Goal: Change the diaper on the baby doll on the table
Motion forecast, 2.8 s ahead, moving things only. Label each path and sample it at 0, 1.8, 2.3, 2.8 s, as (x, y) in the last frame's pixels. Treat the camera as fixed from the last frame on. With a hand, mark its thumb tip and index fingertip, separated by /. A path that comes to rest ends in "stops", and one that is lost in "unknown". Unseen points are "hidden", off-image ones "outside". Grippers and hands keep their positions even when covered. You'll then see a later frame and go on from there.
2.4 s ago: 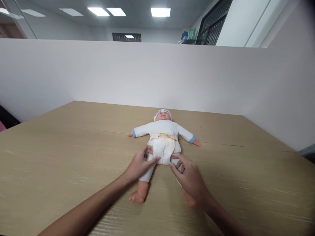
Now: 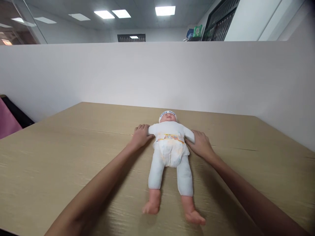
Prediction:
baby doll in white outfit: (170, 136) outside outside outside
white diaper with orange print: (171, 150) outside outside outside
right hand: (188, 139)/(190, 133) outside outside outside

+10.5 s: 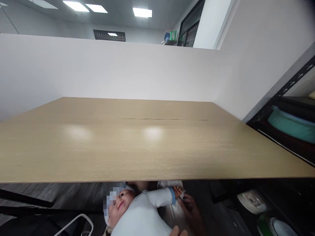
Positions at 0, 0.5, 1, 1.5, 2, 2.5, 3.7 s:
baby doll in white outfit: (143, 222) (142, 222) (122, 235) (168, 219) (165, 188) (162, 160) (152, 117)
white diaper with orange print: (173, 206) (173, 191) (173, 191) hidden hidden hidden hidden
left hand: (154, 213)/(164, 214) (142, 208)/(155, 202) (144, 228)/(150, 197) (125, 215)/(121, 184) (135, 177)/(132, 164) (132, 154)/(130, 147) (130, 116)/(127, 112)
right hand: (181, 200)/(183, 197) (164, 214)/(155, 194) outside/(129, 208) (190, 193)/(185, 171) (189, 169)/(186, 162) (183, 152)/(184, 148) (167, 117)/(169, 114)

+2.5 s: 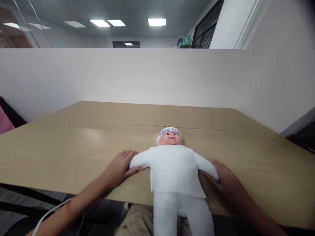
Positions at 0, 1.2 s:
baby doll in white outfit: (176, 178) (164, 124)
left hand: (142, 168)/(140, 158) (141, 121)/(138, 117)
right hand: (204, 172)/(204, 165) (182, 125)/(183, 121)

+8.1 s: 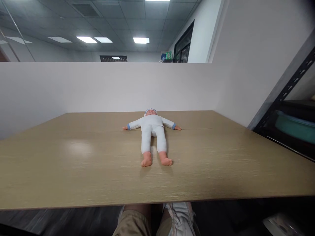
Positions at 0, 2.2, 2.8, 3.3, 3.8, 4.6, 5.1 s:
baby doll in white outfit: (153, 126) (153, 126) (153, 126) (153, 126) (153, 126) (148, 117) (146, 115)
white diaper with orange print: (179, 220) hidden (163, 205) (161, 201) (159, 201) (157, 176) (156, 163)

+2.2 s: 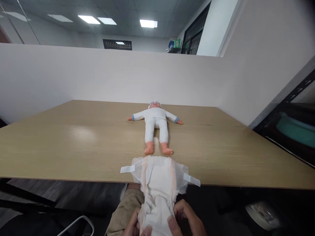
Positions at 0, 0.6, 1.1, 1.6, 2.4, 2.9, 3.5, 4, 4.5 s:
baby doll in white outfit: (156, 119) (156, 119) (156, 119) (156, 119) (152, 109) (151, 107) (154, 111) (154, 115) (154, 115)
white diaper with orange print: hidden (160, 187) (159, 183) (157, 183) (157, 163) (156, 152) (155, 137) stops

